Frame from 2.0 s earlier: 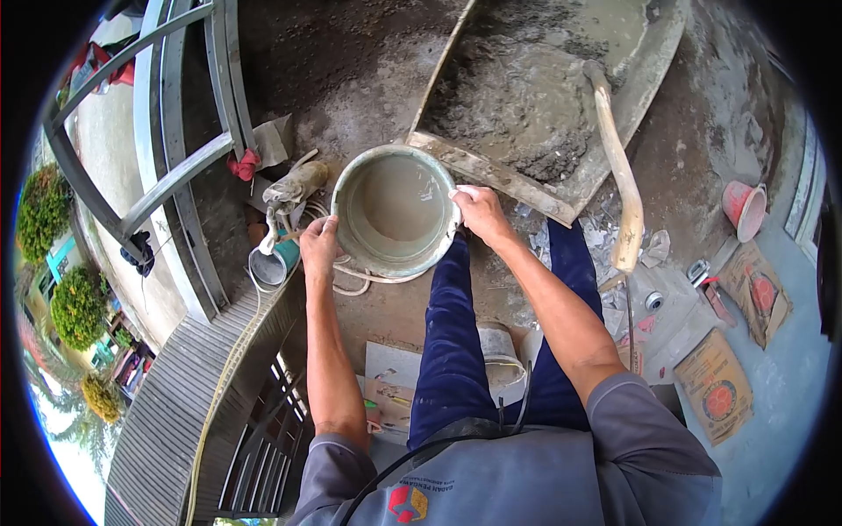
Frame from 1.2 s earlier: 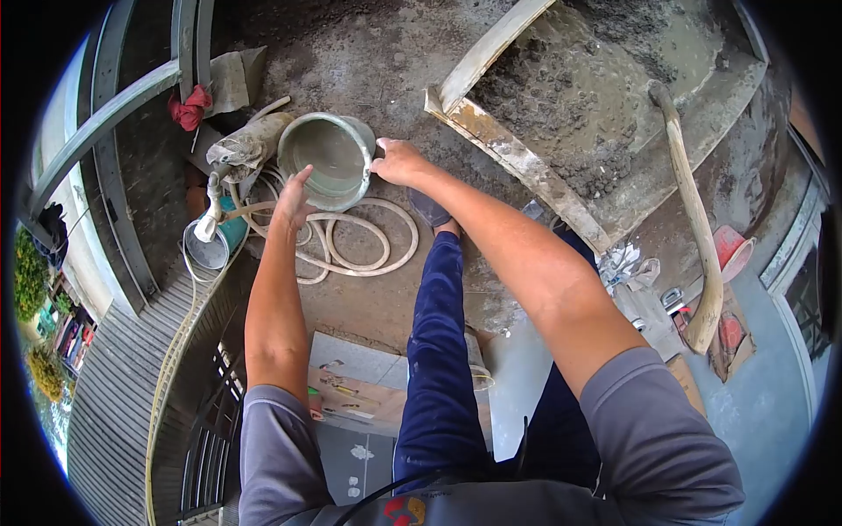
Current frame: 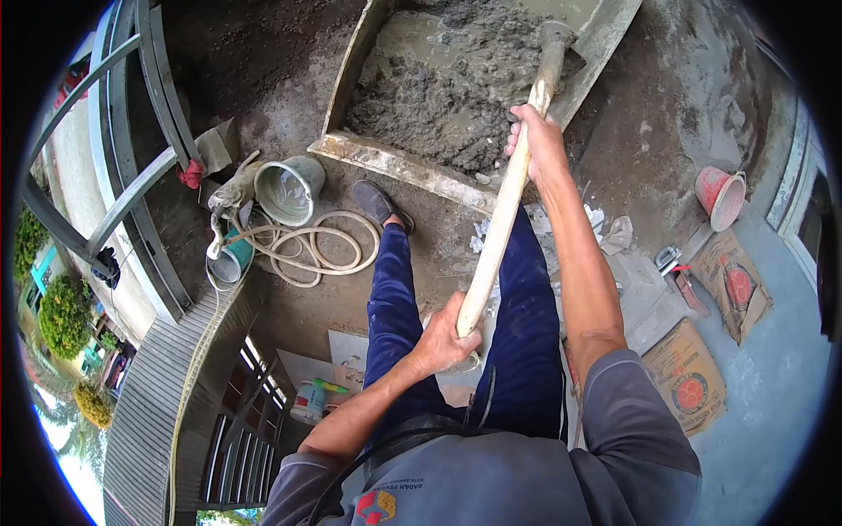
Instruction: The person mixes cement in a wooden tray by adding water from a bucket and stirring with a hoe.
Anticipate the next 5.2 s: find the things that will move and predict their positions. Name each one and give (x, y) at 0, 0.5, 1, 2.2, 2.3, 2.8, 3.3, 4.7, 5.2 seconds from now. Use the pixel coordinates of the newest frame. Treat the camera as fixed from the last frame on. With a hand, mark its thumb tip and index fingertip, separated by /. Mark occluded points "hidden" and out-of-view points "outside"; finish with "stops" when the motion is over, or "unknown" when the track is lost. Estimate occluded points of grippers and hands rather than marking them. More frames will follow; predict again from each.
wooden-handled hoe: (518, 164) (458, 191) (468, 188) (392, 139) (376, 168) (420, 108) (427, 164) (389, 181) (530, 123)
left hand: (479, 323)/(470, 307) (434, 336)/(427, 324) (436, 321)/(426, 303) (363, 285)/(352, 271) (360, 300)/(350, 288) (379, 272)/(373, 253) (400, 338)/(389, 325) (328, 314)/(327, 303) (485, 275)/(479, 256)
right hand: (515, 108)/(517, 112) (454, 141)/(456, 148) (471, 129)/(471, 136) (398, 78)/(402, 87) (380, 112)/(383, 119) (422, 43)/(425, 53) (419, 108)/(422, 115) (405, 129)/(411, 136) (524, 59)/(524, 69)

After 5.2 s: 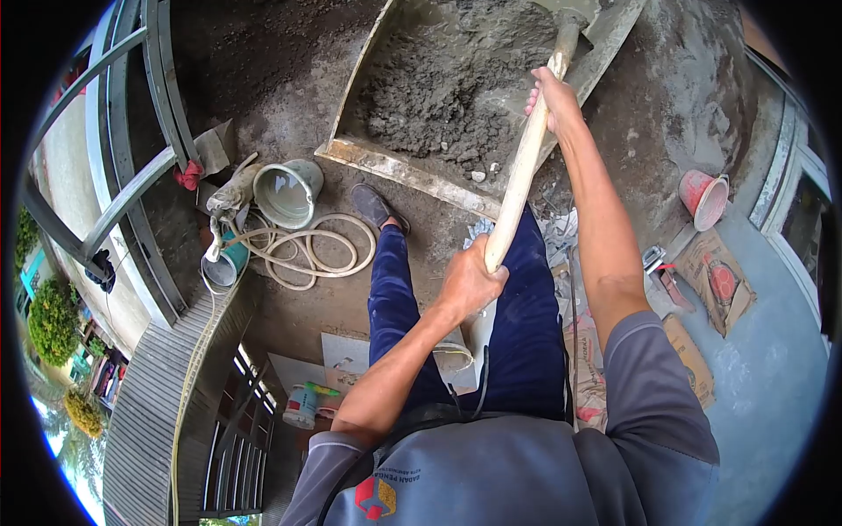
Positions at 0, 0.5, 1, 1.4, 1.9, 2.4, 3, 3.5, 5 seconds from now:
wooden-handled hoe: (533, 135) (426, 207) (523, 141) (455, 187) (489, 157) (466, 193) (419, 218) (531, 142) (410, 191)
left hand: (494, 274)/(487, 256) (373, 337)/(372, 324) (489, 263)/(481, 251) (409, 302)/(403, 289) (427, 298)/(423, 283) (432, 298)/(424, 285) (374, 364)/(363, 354) (472, 270)/(463, 258) (366, 328)/(357, 319)
right hand: (529, 75)/(528, 84) (438, 155)/(440, 163) (526, 82)/(525, 91) (461, 138)/(463, 148) (499, 91)/(497, 94) (470, 138)/(474, 147) (422, 164)/(423, 173) (538, 90)/(531, 95) (412, 150)/(414, 158)

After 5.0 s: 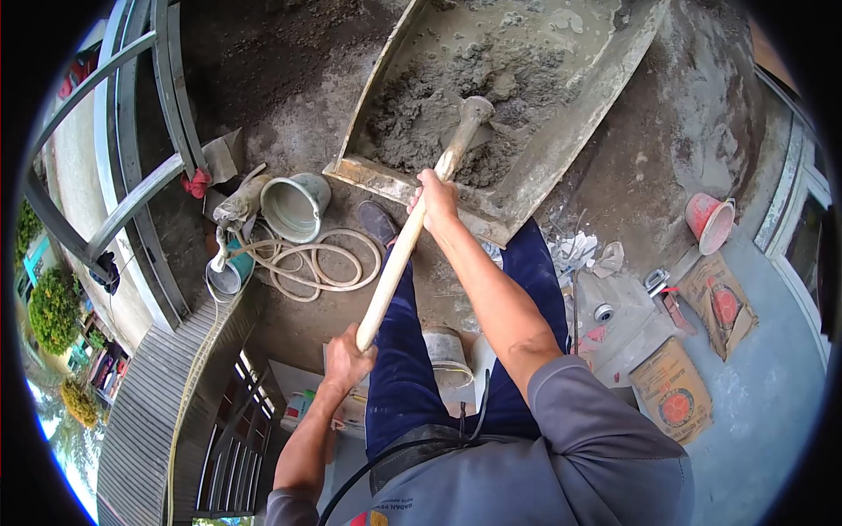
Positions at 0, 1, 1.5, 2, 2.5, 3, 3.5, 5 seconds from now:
wooden-handled hoe: (417, 218) (495, 201) (430, 242) (528, 155) (482, 173) (426, 234) (464, 190) (424, 255)
left hand: (369, 351)/(360, 343) (450, 313)/(443, 302) (366, 375)/(361, 366) (473, 291)/(463, 279) (492, 294)/(471, 282) (361, 334)/(355, 328) (431, 317)/(420, 309) (358, 352)/(352, 345)
right hand: (421, 176)/(423, 183) (496, 151)/(498, 158) (430, 205)/(432, 209) (530, 102)/(530, 108) (463, 120)/(466, 125) (418, 204)/(419, 211) (465, 143)/(465, 151) (409, 231)/(412, 235)

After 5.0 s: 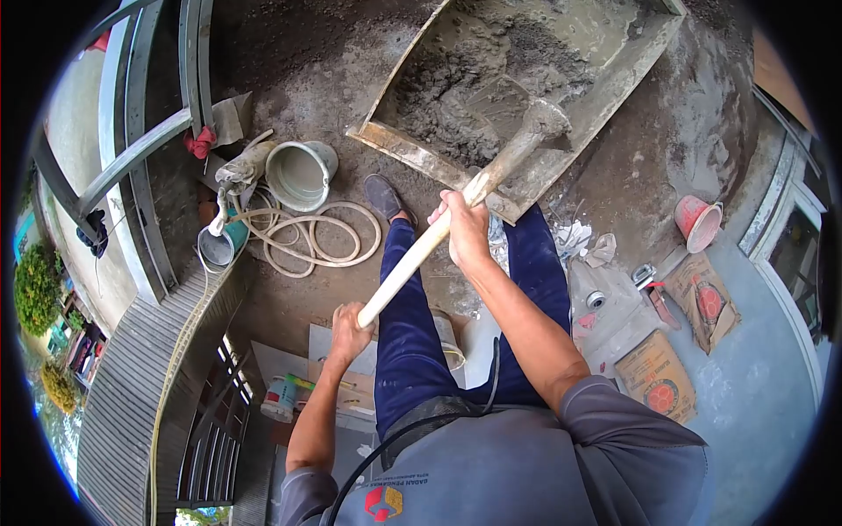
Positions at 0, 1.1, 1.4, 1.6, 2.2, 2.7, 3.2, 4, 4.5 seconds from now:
wooden-handled hoe: (451, 217) (587, 132) (564, 149) (552, 166) (484, 217) (578, 121) (536, 103) (459, 183) (458, 173)
left hand: (370, 319)/(364, 311) (584, 220)/(569, 213) (573, 234)/(554, 226) (520, 273)/(506, 259) (412, 348)/(399, 343) (538, 230)/(525, 220) (545, 196)/(528, 186) (383, 287)/(374, 282) (414, 304)/(401, 299)
right hand: (446, 189)/(447, 194) (573, 89)/(573, 93) (545, 109)/(546, 113) (545, 121)/(545, 127) (486, 173)/(485, 180) (579, 80)/(575, 85) (518, 53)/(515, 57) (461, 157)/(461, 163) (460, 129)/(460, 138)

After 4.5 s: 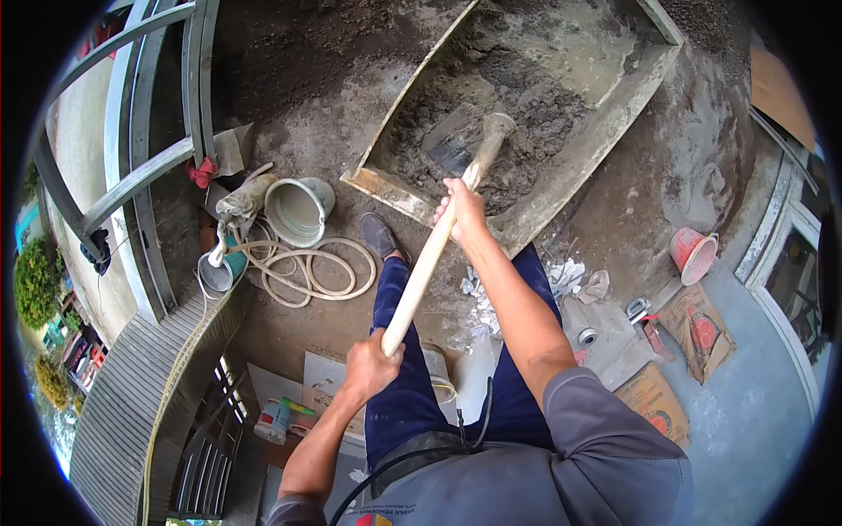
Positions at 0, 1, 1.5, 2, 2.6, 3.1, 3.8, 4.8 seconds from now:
wooden-handled hoe: (443, 227) (465, 163) (448, 233) (432, 256) (526, 106) (464, 153) (443, 225) (540, 107)
left hand: (399, 352)/(387, 347) (484, 262)/(460, 265) (379, 357)/(367, 344) (365, 374)/(353, 368) (486, 213)/(469, 214) (471, 255)/(449, 254) (370, 324)/(361, 317) (511, 221)/(486, 214)
right hand: (448, 182)/(448, 190) (446, 114)/(449, 120) (451, 198)/(449, 203) (436, 211)/(438, 221) (532, 58)/(532, 66) (451, 105)/(452, 111) (444, 200)/(449, 202) (542, 55)/(536, 60)

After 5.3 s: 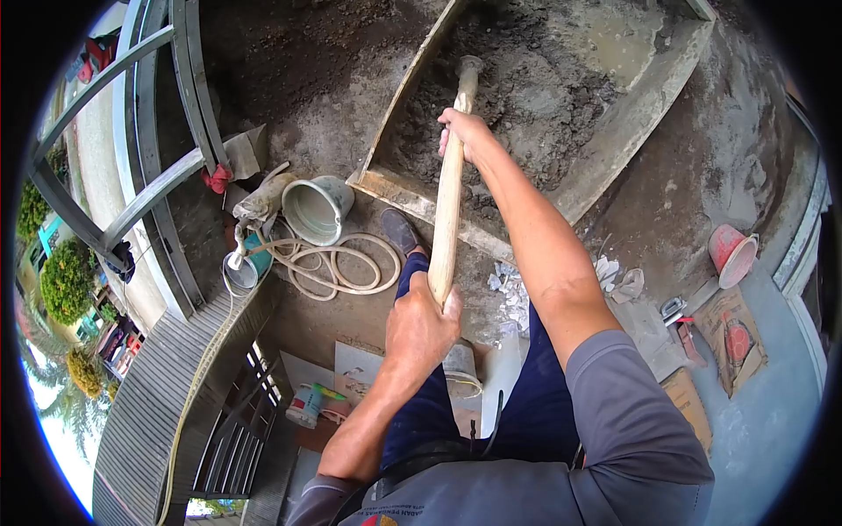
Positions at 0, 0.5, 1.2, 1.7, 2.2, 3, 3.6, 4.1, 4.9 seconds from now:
wooden-handled hoe: (451, 174) (480, 201) (475, 246) (413, 272) (504, 159) (465, 124) (461, 199) (546, 252) (449, 214)
left hand: (454, 290)/(428, 293) (517, 319)/(490, 324) (380, 349)/(371, 336) (360, 396)/(349, 391) (470, 308)/(455, 301) (434, 249)/(418, 242) (484, 325)/(459, 317) (507, 455)/(482, 428) (361, 348)/(350, 342)
right hand: (440, 116)/(444, 121) (447, 151)/(449, 156) (481, 212)/(481, 217) (419, 220)/(421, 228) (498, 110)/(498, 117) (465, 63)/(469, 67) (434, 146)/(436, 152) (528, 155)/(535, 165) (469, 154)/(469, 165)

